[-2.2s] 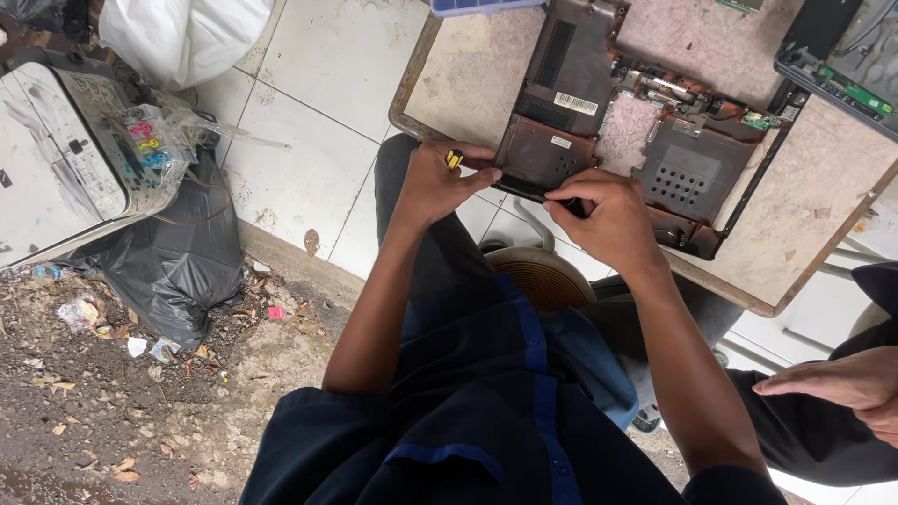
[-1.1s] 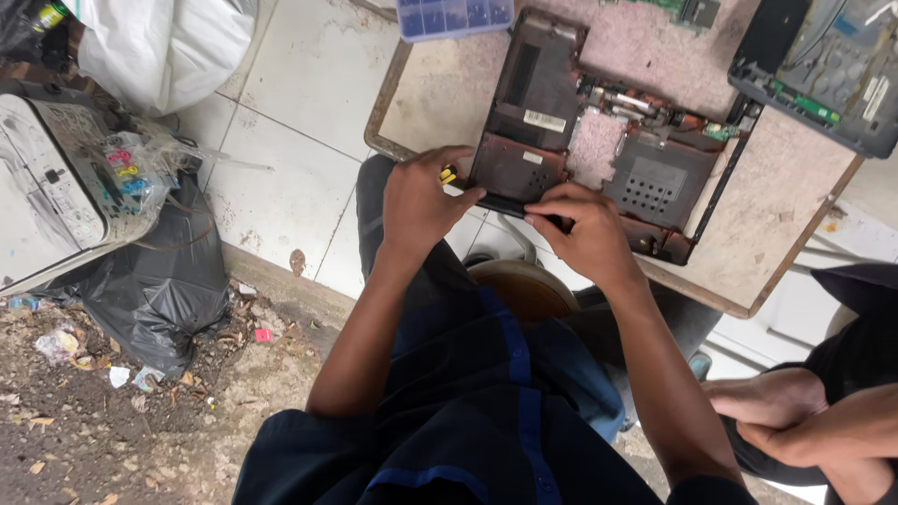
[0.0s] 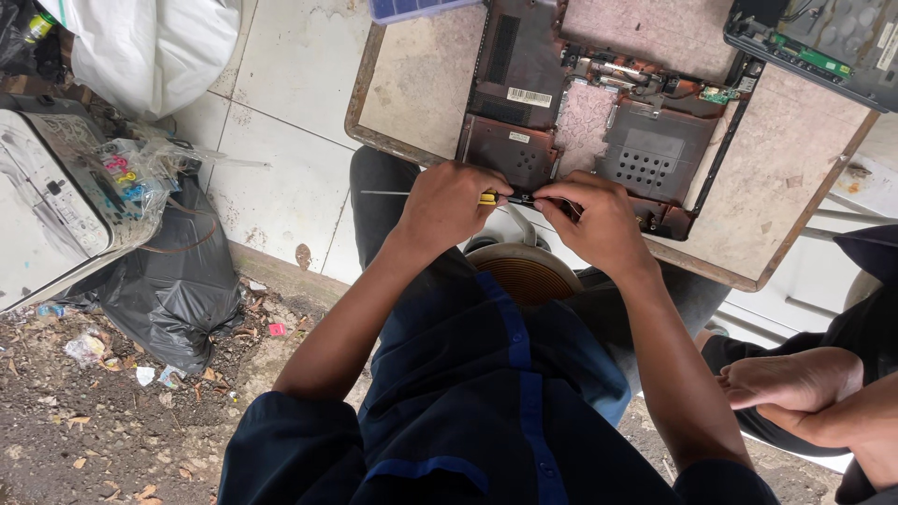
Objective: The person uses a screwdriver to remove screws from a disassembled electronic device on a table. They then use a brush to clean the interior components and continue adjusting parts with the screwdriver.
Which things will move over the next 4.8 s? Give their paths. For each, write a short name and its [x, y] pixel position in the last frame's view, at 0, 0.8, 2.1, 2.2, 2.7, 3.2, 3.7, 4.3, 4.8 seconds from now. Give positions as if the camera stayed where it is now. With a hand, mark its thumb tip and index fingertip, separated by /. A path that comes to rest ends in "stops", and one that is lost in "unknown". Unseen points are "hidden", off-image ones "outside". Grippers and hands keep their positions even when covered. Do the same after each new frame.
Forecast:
yellow and black screwdriver: [485, 199] [493, 192] [499, 200] [499, 199] [497, 195] [498, 188] stops
left hand: [501, 198]/[505, 195] [496, 196]/[502, 192] [495, 199]/[496, 202] [497, 198]/[496, 200] [504, 201]/[500, 198] [505, 201]/[509, 190] [503, 197]/[503, 177] [502, 199]/[499, 181] [504, 200]/[506, 178]

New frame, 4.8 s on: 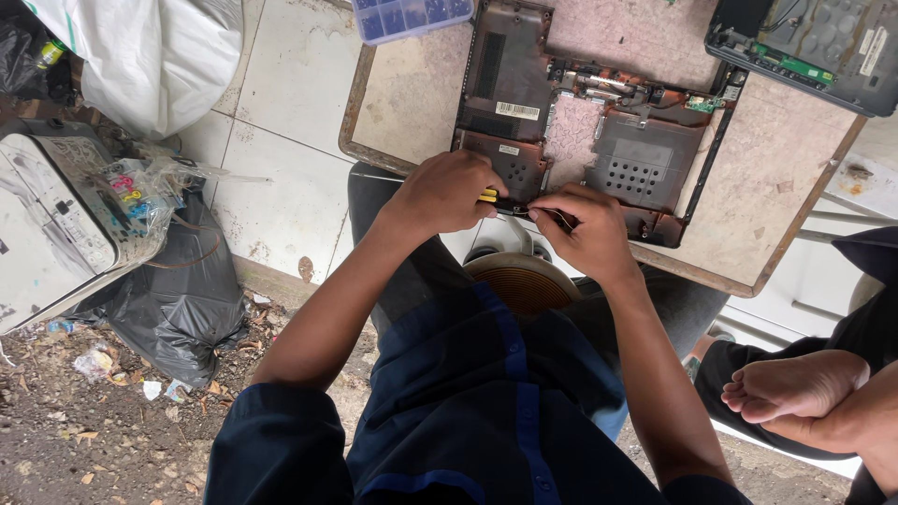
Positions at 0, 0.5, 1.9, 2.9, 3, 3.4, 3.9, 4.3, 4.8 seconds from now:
yellow and black screwdriver: [487, 195] [487, 191] [467, 189] [399, 152] [399, 168] [406, 174] stops
slim black laptop speaker: [512, 206] [514, 212] [506, 206] [488, 202] stops
left hand: [495, 212]/[497, 190] [495, 215]/[491, 201] [480, 207]/[482, 196] [434, 153]/[438, 147] [432, 169]/[434, 161] [437, 178]/[444, 171] stops
right hand: [535, 208]/[530, 206] [534, 211]/[531, 208] [534, 210]/[531, 203] [510, 211]/[510, 199] stops

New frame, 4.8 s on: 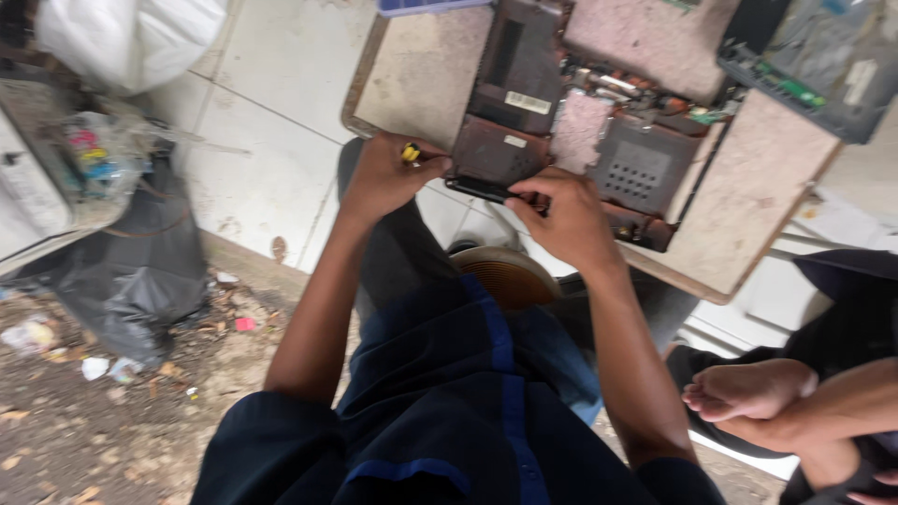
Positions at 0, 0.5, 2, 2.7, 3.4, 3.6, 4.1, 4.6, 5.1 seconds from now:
yellow and black screwdriver: [410, 153] [413, 153] [412, 143] [412, 144] [415, 149] [419, 153] [424, 148] [472, 191] [476, 186]
slim black laptop speaker: [491, 189] [488, 187] [490, 187] [484, 185] [479, 184] [481, 186] [487, 185] [504, 190] [513, 196]
left hand: [444, 165]/[446, 159] [447, 162]/[448, 162] [455, 157]/[454, 146] [455, 159]/[455, 146] [463, 172]/[457, 151] [469, 183]/[459, 152] [468, 181]/[459, 152] [484, 196]/[488, 192] [496, 188]/[492, 193]
right hand: [511, 202]/[511, 191] [516, 199]/[512, 187] [498, 202]/[497, 183] [495, 196]/[491, 180] [495, 197]/[487, 181] [495, 196]/[485, 180] [503, 191]/[494, 181] [514, 189]/[510, 176] [532, 200]/[528, 196]

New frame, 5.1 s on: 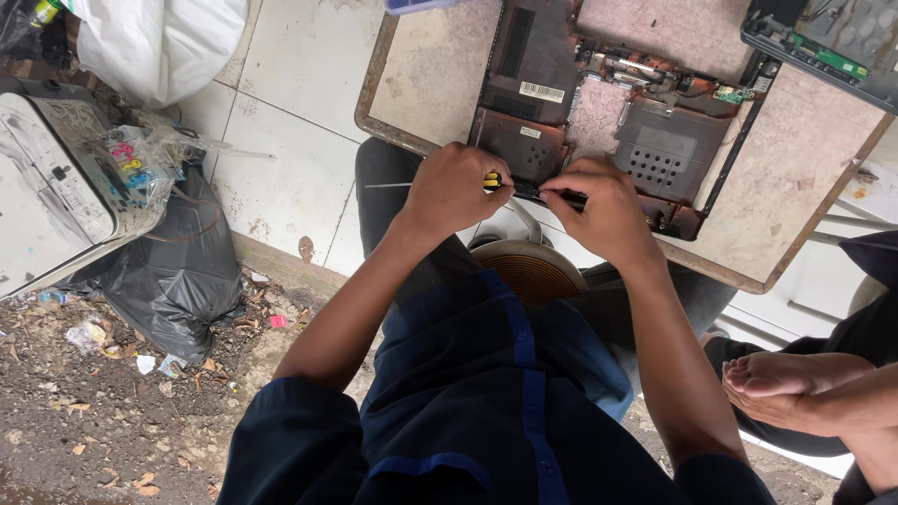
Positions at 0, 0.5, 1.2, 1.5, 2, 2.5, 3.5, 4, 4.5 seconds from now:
yellow and black screwdriver: [490, 181] [495, 182] [500, 191] [502, 181] [504, 171] [498, 161] [421, 176] stops
slim black laptop speaker: [528, 189] [528, 191] [535, 199] [531, 195] [528, 196] [541, 181] [503, 185] stops
left hand: [510, 183]/[506, 187] [504, 185]/[508, 184] [497, 188]/[497, 191] [499, 181]/[502, 183] [512, 174]/[508, 175] [522, 176]/[529, 171] [457, 162]/[459, 156] stops
right hand: [547, 193]/[542, 189] [546, 197]/[538, 191] [547, 202]/[545, 199] [549, 198]/[545, 188] [533, 202]/[532, 191] [564, 188]/[554, 175] [527, 199]/[521, 179] [520, 197]/[514, 180] [514, 193]/[507, 181]

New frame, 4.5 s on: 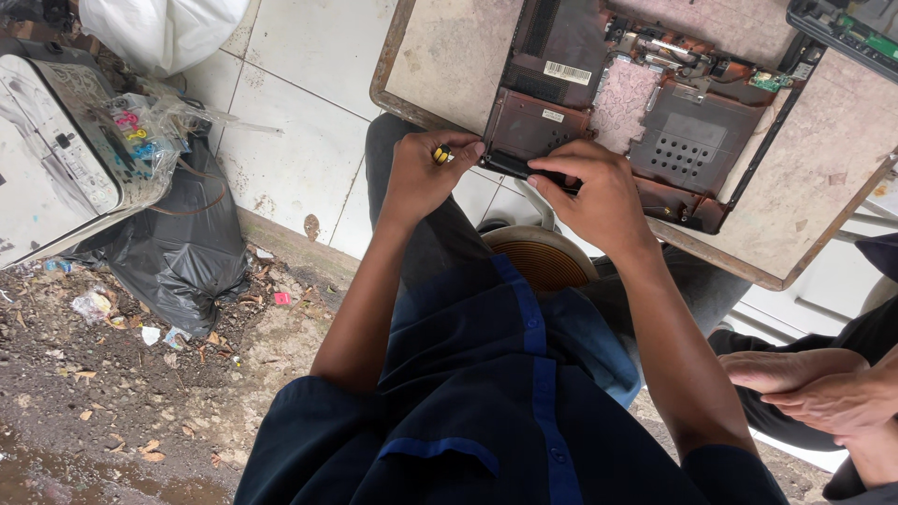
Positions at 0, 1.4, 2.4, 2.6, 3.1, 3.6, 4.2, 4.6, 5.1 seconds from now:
yellow and black screwdriver: [442, 154] [451, 169] [453, 168] [453, 169] [453, 170] [456, 174] [460, 178] [468, 183] [480, 197]
left hand: [477, 144]/[478, 140] [497, 172]/[489, 145] [497, 171]/[488, 146] [495, 172]/[487, 147] [497, 174]/[490, 147] [497, 175]/[490, 148] [498, 175]/[489, 149] [502, 182]/[480, 131] [504, 173]/[507, 167]
right hand: [535, 177]/[529, 163] [517, 172]/[510, 166] [516, 171]/[509, 161] [515, 172]/[509, 161] [511, 173]/[508, 160] [511, 168]/[515, 166] [512, 165]/[511, 165] [509, 166]/[513, 164] [543, 171]/[527, 152]

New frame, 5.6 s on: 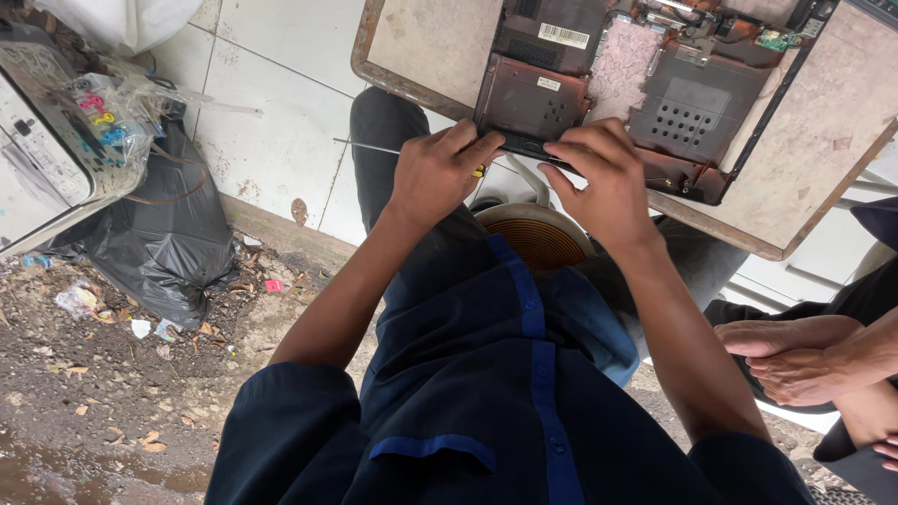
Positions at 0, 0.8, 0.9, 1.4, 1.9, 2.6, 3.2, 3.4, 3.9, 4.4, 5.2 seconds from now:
yellow and black screwdriver: [477, 171] [479, 141] [479, 143] [505, 192] [496, 144] [524, 127] [533, 130] [532, 136] [528, 129] [552, 83] [565, 33]
slim black laptop speaker: [525, 146] [536, 147] [544, 132] [578, 161] [541, 139] [554, 124] [558, 134] [560, 140] [563, 129] [592, 117] [590, 66]
chunky black laptop speaker: hidden hidden hidden hidden hidden [694, 147] [688, 170] [689, 161] [707, 152] [678, 114] [664, 103]
left hand: [500, 148]/[503, 139] [505, 138]/[504, 141] [510, 131]/[513, 128] [571, 173]/[568, 149] [569, 150]/[562, 132] [558, 133]/[566, 116] [549, 144]/[565, 127] [556, 150]/[569, 133] [564, 138]/[576, 118] [604, 79]/[579, 62] [590, 36]/[574, 13]
right hand: [545, 158]/[546, 147] [566, 149]/[560, 143] [573, 138]/[573, 126] [585, 139]/[574, 129] [596, 161]/[584, 141] [662, 149]/[657, 149] [662, 175]/[656, 153] [680, 174]/[692, 138] [702, 155]/[713, 137] [678, 135]/[702, 107] unknown

